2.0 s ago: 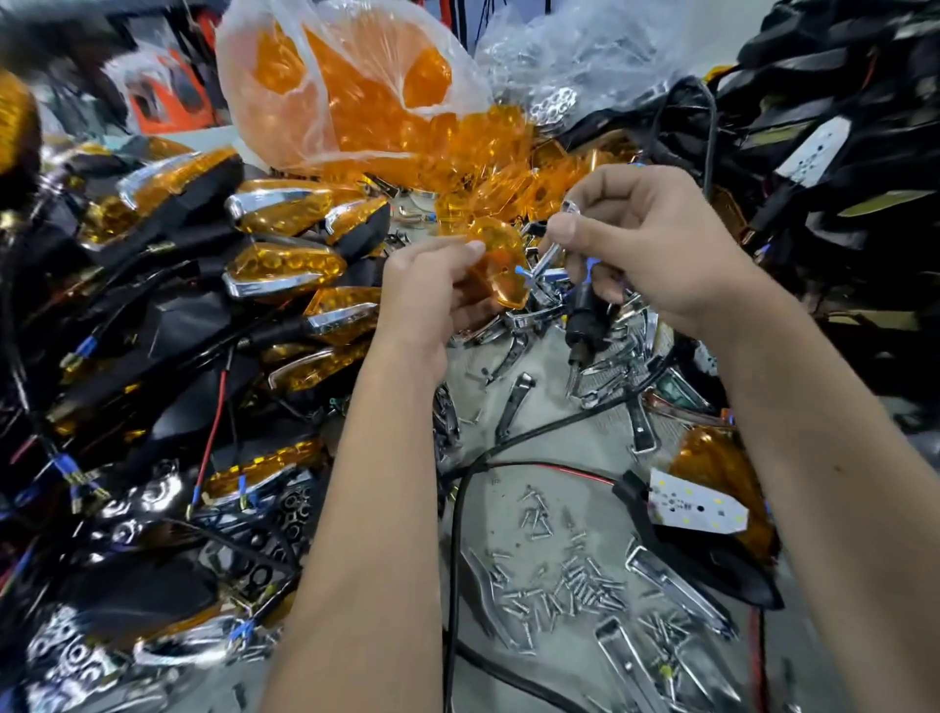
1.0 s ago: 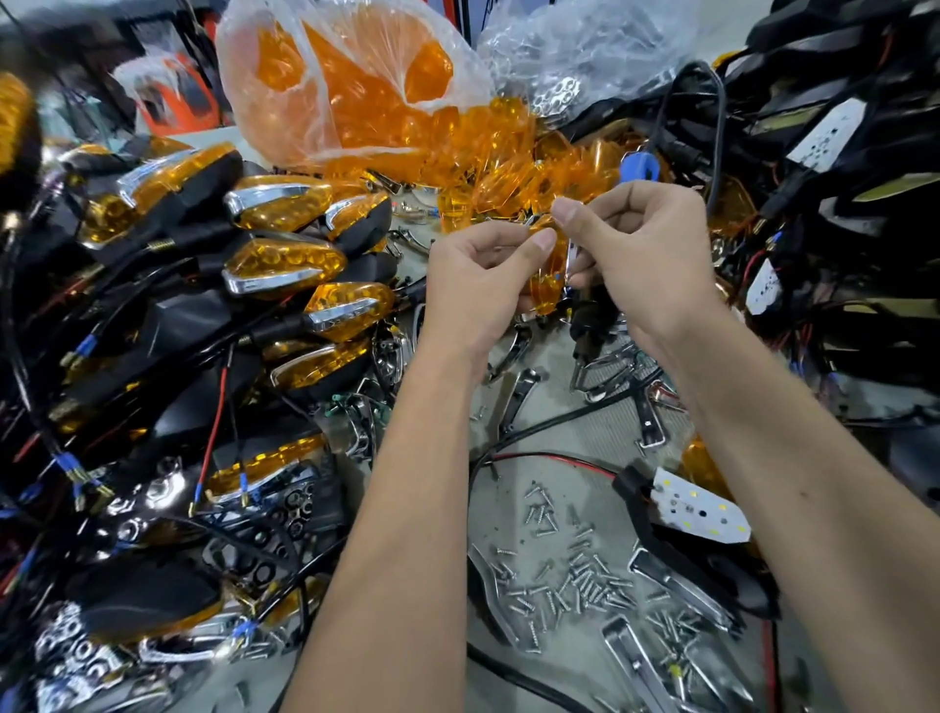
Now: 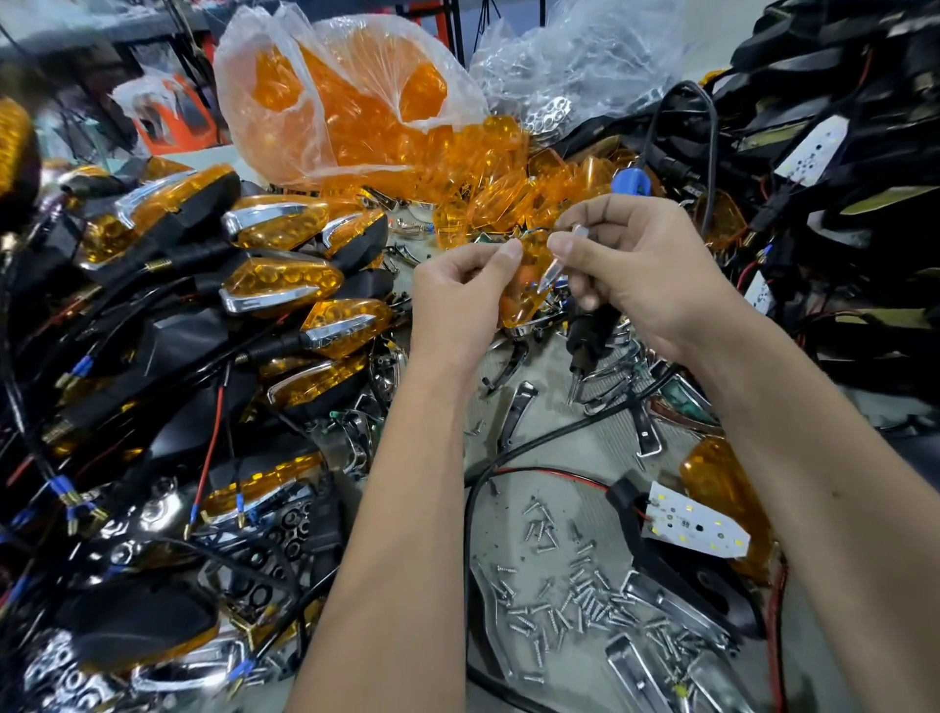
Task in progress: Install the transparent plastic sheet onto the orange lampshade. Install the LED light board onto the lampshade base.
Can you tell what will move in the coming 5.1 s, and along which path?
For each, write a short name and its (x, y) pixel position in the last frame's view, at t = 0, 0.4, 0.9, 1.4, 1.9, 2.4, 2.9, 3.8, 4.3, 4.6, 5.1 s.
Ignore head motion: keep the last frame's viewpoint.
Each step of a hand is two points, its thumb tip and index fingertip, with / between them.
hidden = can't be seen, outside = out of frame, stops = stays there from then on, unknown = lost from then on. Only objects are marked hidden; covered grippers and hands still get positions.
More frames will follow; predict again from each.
orange translucent lampshade: (526, 282) (524, 279) (529, 285) (534, 273) (531, 263) (532, 269) (520, 298) (549, 374) stops
narrow shiny trim strip: (560, 262) (555, 258) (556, 267) (566, 249) (559, 257) (559, 266) (556, 319) hidden hidden hidden hidden
black wired lamp base with white LED board: (808, 160) (808, 160) (808, 160) (808, 160) (808, 160) (808, 160) (808, 160) (808, 160) (824, 157) (783, 145) outside
left hand: (513, 244)/(528, 266) (510, 242)/(523, 261) (518, 257)/(527, 268) (554, 269)/(539, 254) (544, 282)/(533, 253) (545, 292)/(533, 269) (497, 313)/(510, 279) (548, 286)/(593, 273) (791, 230)/(819, 206) (777, 172)/(753, 158) (559, 23)/(562, 24)
right hand: (547, 245)/(560, 237) (545, 241)/(548, 231) (545, 253)/(550, 245) (548, 241)/(558, 227) (549, 266)/(542, 243) (552, 276)/(547, 251) (543, 357)/(554, 320) (576, 373)/(595, 362) (854, 186)/(839, 168) (814, 165)/(798, 120) (637, 125)/(638, 186)

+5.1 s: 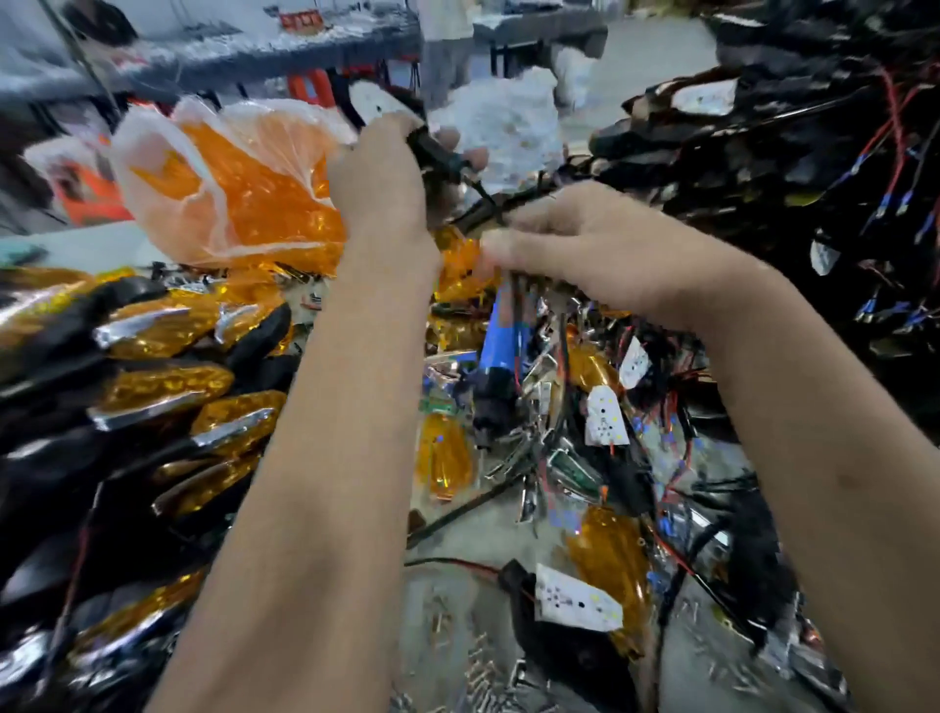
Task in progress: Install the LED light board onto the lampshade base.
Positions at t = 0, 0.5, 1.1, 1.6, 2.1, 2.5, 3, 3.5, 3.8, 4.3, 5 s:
black wired lamp base with white LED board: (391, 118) (391, 365) (420, 360) (399, 359) (295, 343) (298, 345) (297, 348) (300, 348) (290, 348) (291, 344) (309, 340)
left hand: (418, 142)/(423, 141) (391, 368)/(407, 366) (401, 355)/(416, 358) (392, 336)/(396, 360) (277, 335)/(296, 345) (285, 341)/(296, 347) (280, 342)/(297, 350) (283, 344)/(299, 350) (269, 339)/(285, 335) (274, 338)/(290, 342) (289, 334)/(306, 336)
right hand: (483, 239)/(498, 285) (393, 320)/(406, 334) (415, 330)/(423, 325) (402, 325)/(409, 330) (273, 273)/(258, 264) (237, 294)/(178, 298) (324, 302)/(348, 297) (283, 301)/(266, 293) (335, 318)/(309, 287) (335, 262)/(354, 265) (431, 200)/(416, 255)

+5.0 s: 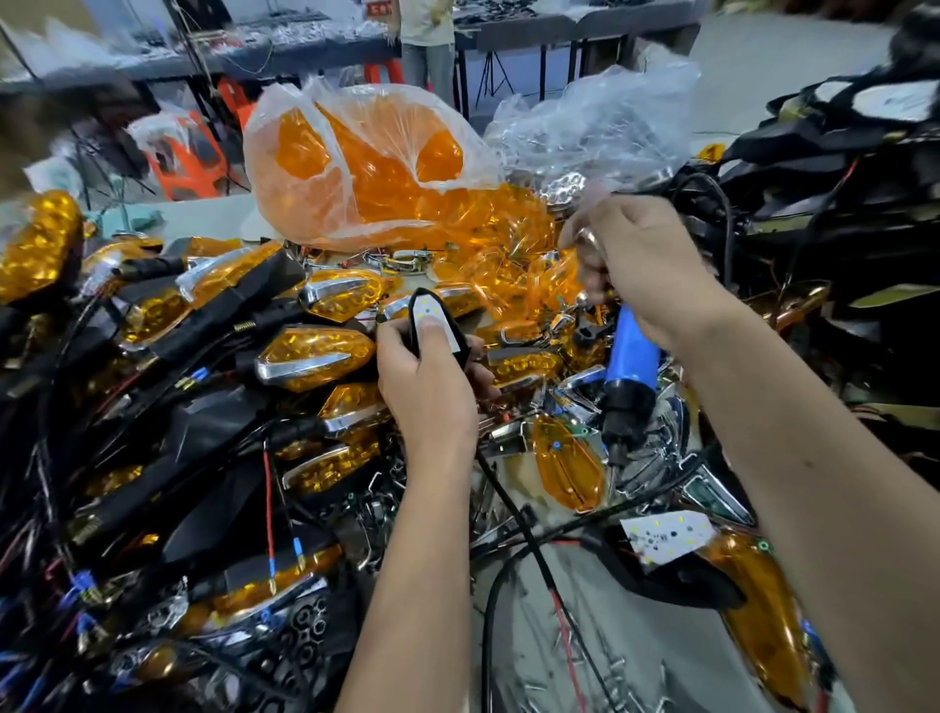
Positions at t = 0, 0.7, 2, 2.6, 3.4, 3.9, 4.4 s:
black wired lamp base with white LED board: (435, 328) (438, 330) (439, 330) (454, 325) (549, 341) (466, 314) (360, 324)
chrome reflector plate with holes: hidden hidden hidden (505, 244) (599, 273) (625, 291) (656, 273)
left hand: (422, 320)/(435, 324) (425, 323)/(442, 332) (428, 326)/(441, 331) (443, 316)/(457, 288) (542, 333)/(555, 330) (465, 309)/(479, 295) (380, 303)/(397, 276)
right hand: (583, 195)/(562, 251) (492, 321)/(515, 343) (411, 287)/(431, 282) (488, 237)/(496, 242) (606, 267)/(585, 284) (650, 236)/(661, 306) (655, 254)/(641, 264)

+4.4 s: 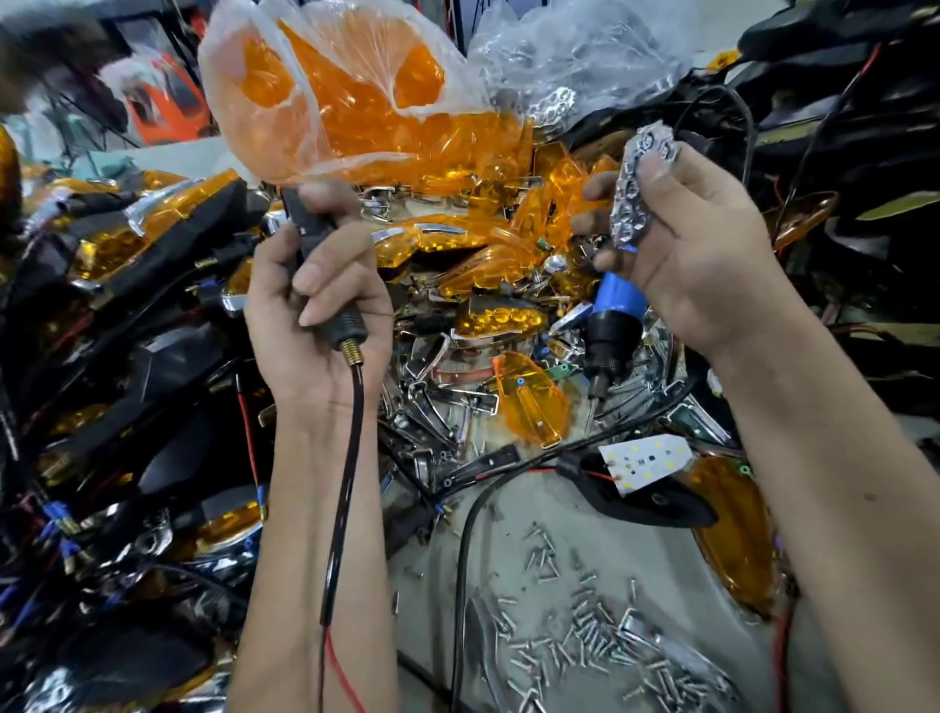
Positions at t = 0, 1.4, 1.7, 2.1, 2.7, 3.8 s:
black wired lamp base with white LED board: (316, 250) (515, 288) (524, 295) (474, 283) (443, 278) (378, 265)
chrome reflector plate with holes: (640, 185) (767, 120) (705, 182) (665, 269) (714, 275) (716, 149)
blue electric screwdriver: (620, 298) (620, 298) (620, 298) (648, 296) (680, 291) (663, 305)
left hand: (337, 227)/(350, 194) (508, 278)/(527, 264) (516, 285)/(541, 271) (465, 270)/(485, 256) (437, 271)/(449, 261) (385, 247)/(404, 239)
right hand: (639, 163)/(623, 176) (777, 115)/(752, 101) (720, 156)/(695, 154) (641, 239)/(636, 257) (688, 245)/(698, 275) (745, 121)/(744, 105)

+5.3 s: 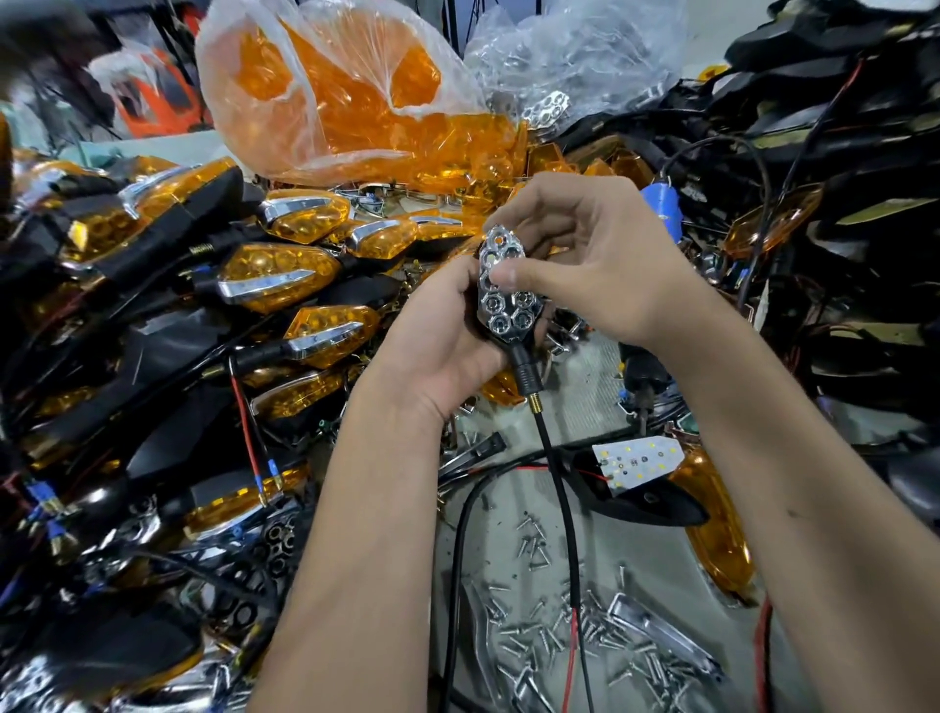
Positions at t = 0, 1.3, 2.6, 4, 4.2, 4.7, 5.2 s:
black wired lamp base with white LED board: (507, 301) (517, 272) (498, 265) (501, 265) (521, 281) (515, 269) (516, 267)
chrome reflector plate with holes: (507, 287) (531, 251) (499, 248) hidden hidden (576, 233) (580, 229)
left hand: (494, 268)/(532, 258) (518, 265)/(516, 270) (520, 281)/(512, 244) (475, 235)/(505, 265) (490, 236)/(522, 260) (508, 263)/(500, 267) (517, 274)/(506, 258)
right hand: (494, 274)/(495, 240) (550, 204)/(549, 215) (504, 249)/(518, 221) (543, 198)/(532, 221) (506, 232)/(508, 259) (528, 219)/(517, 247) (531, 220)/(518, 243)

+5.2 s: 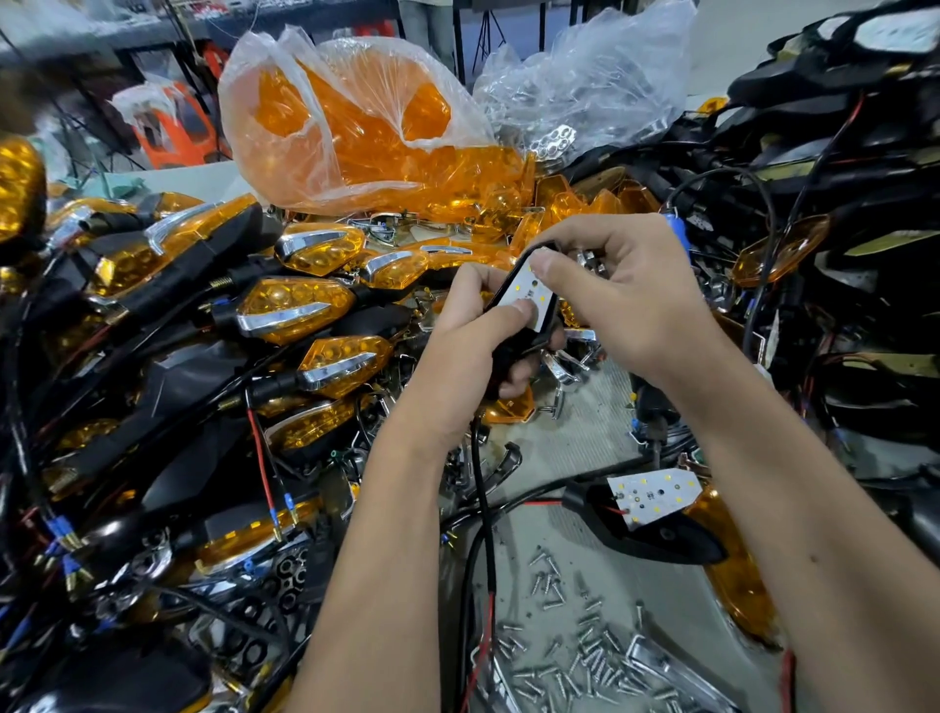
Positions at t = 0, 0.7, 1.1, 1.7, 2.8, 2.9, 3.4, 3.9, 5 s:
black wired lamp base with white LED board: (527, 300) (553, 310) (552, 313) (555, 334) (516, 346) (516, 349) (518, 352) (491, 304) (503, 298)
chrome reflector plate with holes: (590, 263) (597, 261) (597, 260) hidden (513, 331) (514, 335) (514, 338) (487, 292) (500, 288)
left hand: (529, 307)/(517, 291) (538, 368)/(561, 278) (537, 370)/(559, 284) (550, 309)/(553, 282) (495, 301)/(536, 303) (496, 307)/(536, 306) (500, 296)/(537, 302) (473, 275)/(510, 259) (491, 266)/(504, 270)
right hand: (542, 255)/(529, 277) (552, 273)/(538, 292) (549, 275)/(533, 294) (549, 295)/(539, 314) (491, 334)/(495, 288) (489, 342)/(491, 295) (491, 338)/(485, 288) (494, 311)/(515, 268) (498, 297)/(496, 316)

